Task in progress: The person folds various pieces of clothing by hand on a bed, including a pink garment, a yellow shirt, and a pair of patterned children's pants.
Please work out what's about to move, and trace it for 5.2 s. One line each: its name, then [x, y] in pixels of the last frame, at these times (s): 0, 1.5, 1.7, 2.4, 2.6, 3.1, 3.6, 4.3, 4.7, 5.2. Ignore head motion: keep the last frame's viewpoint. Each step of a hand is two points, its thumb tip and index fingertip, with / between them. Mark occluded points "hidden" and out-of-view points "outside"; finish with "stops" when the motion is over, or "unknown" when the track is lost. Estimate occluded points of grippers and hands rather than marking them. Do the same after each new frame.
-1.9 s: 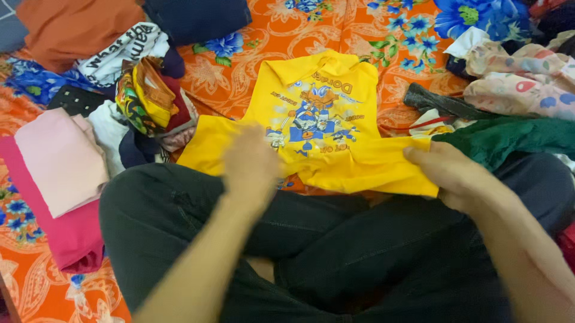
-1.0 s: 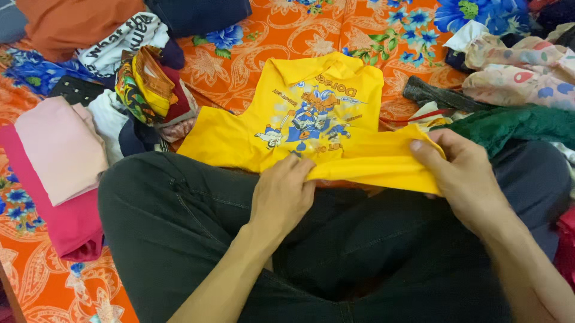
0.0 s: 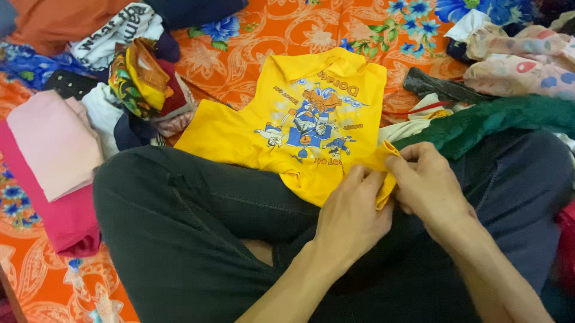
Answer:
left hand: [389, 205]/[387, 193] [208, 134]/[195, 130] [202, 147]/[188, 129] [232, 124]/[219, 107] [234, 152]/[244, 103] [246, 137]/[228, 128] [243, 150]/[233, 133] [294, 84]/[284, 83] [286, 44]/[290, 51] [277, 30]/[269, 28]
right hand: [390, 164]/[396, 165] [299, 175]/[304, 165] [279, 176]/[283, 164] [248, 104]/[245, 122] [239, 85]/[215, 123] [260, 137]/[274, 137] [334, 160]/[344, 152] [371, 94]/[386, 97] [367, 71]/[371, 70] [407, 67]/[418, 66]

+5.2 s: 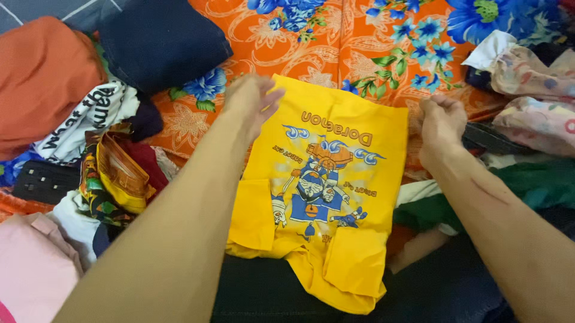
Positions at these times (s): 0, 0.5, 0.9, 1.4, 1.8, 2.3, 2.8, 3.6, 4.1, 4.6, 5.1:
yellow Doraemon shirt: [319, 188] [320, 191] [320, 189] [325, 189] [321, 202] [323, 195] [326, 171] [322, 180] [318, 175] [320, 179] [315, 178]
left hand: [270, 87]/[261, 81] [245, 238]/[245, 215] [239, 259]/[246, 240] [231, 227]/[231, 221] [230, 245]/[232, 246] [223, 225]/[231, 229] [268, 175]/[256, 169] [247, 200]/[236, 182] [237, 179]/[237, 176] [236, 190]/[229, 187] [296, 230]/[284, 190]
right hand: [423, 107]/[436, 104] outside/[343, 291] [363, 284]/[354, 277] [399, 269]/[384, 260] [388, 276]/[385, 287] [373, 246]/[362, 240] [391, 187]/[393, 187] [372, 234]/[386, 216] [381, 219]/[394, 211] [360, 240]/[390, 203] [303, 255]/[324, 205]

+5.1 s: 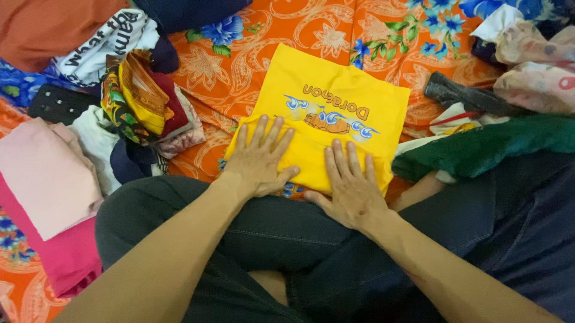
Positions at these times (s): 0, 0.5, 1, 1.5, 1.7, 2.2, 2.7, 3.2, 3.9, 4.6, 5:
yellow Doraemon shirt: [322, 126] [328, 122] [326, 128] [332, 115] [334, 113] [333, 108] [335, 105] [335, 106] [303, 111] [309, 144] [320, 150]
left hand: [300, 171]/[291, 138] [249, 176]/[276, 149] [257, 124]/[254, 128] [282, 67]/[275, 74] [289, 57]/[281, 66] [277, 31]/[267, 55] [276, 110]/[264, 123] [261, 99]/[256, 106] [235, 94]/[232, 112] [316, 158]/[299, 167] [322, 224]/[345, 175]
right hand: [304, 196]/[327, 155] [349, 197]/[345, 175] [368, 155]/[367, 154] [398, 115]/[396, 121] [401, 116]/[400, 121] [414, 101]/[420, 109] [351, 171]/[348, 153] [348, 173]/[354, 157] [324, 163]/[329, 155] [341, 154]/[346, 164] [355, 161]/[353, 174]

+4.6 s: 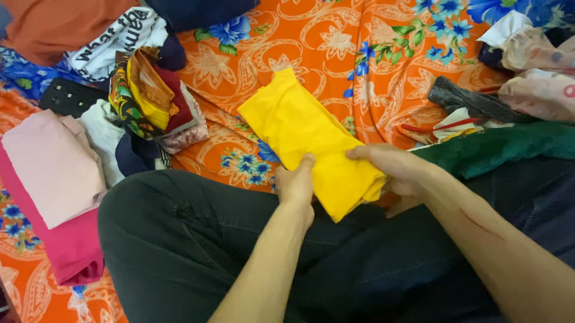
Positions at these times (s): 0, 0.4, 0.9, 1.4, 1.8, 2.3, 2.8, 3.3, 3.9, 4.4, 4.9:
yellow Doraemon shirt: [310, 144] [321, 151] [307, 131] [297, 119] [293, 126] [293, 130] [293, 125] [308, 135] [166, 110] [87, 124] [93, 119]
left hand: [316, 158]/[300, 167] [320, 223]/[344, 175] [339, 159]/[314, 169] [277, 114]/[280, 117] [269, 132]/[277, 140] [276, 130]/[260, 110] [299, 150]/[284, 108] [301, 133]/[279, 137] [139, 116]/[143, 119] [75, 141]/[12, 131] [119, 122]/[93, 108]
right hand: [342, 154]/[346, 165] [356, 162]/[353, 175] [370, 162]/[348, 124] [292, 102]/[291, 99] [289, 98]/[300, 107] [306, 96]/[314, 84] [292, 142]/[299, 117] [329, 141]/[355, 130] [176, 93]/[197, 84] [109, 143]/[133, 99] [150, 142]/[155, 105]

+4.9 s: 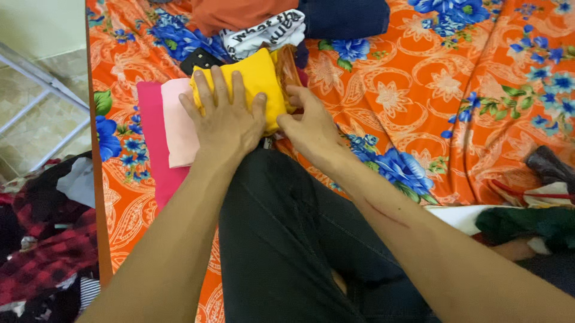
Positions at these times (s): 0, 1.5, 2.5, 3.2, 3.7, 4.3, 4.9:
pink patterned children's pants: outside outside [519, 185] [462, 216] [447, 219] [489, 184] [436, 215]
left hand: [260, 98]/[236, 80] outside [510, 161]/[510, 176] [534, 263]/[480, 198] [443, 185]/[458, 157] [431, 193]/[434, 184] [421, 178]/[415, 183]
right hand: [282, 123]/[289, 93] outside/[559, 182] outside/[564, 160] [499, 193]/[476, 178] [502, 192]/[525, 160] outside/[557, 151] [518, 234]/[485, 226]

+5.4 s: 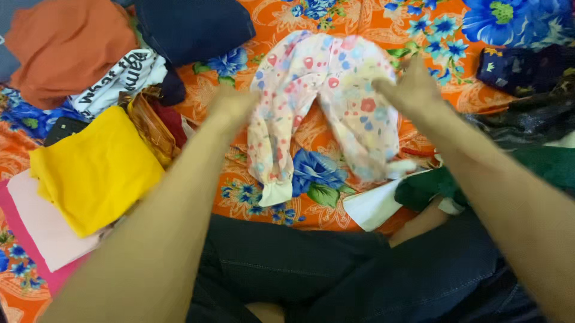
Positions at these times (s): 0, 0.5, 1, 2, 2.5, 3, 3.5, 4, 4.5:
pink patterned children's pants: [323, 94] [326, 101] [314, 125] [324, 141] [303, 120] [310, 139] [312, 135] [301, 137] [301, 140]
left hand: [260, 99]/[227, 90] [256, 150]/[259, 153] [258, 154]/[263, 157] [275, 120]/[270, 118] [303, 139]/[302, 144] [367, 200]/[355, 203] [373, 215]/[345, 203] [397, 164]/[368, 169] [283, 161]/[272, 155]
right hand: [375, 85]/[403, 71] [315, 183]/[323, 164] [283, 180]/[278, 177] [313, 220]/[318, 227] [393, 184]/[398, 149] [388, 173]/[391, 176] [397, 169]/[402, 161] [386, 173]/[372, 169] [351, 200]/[395, 167]

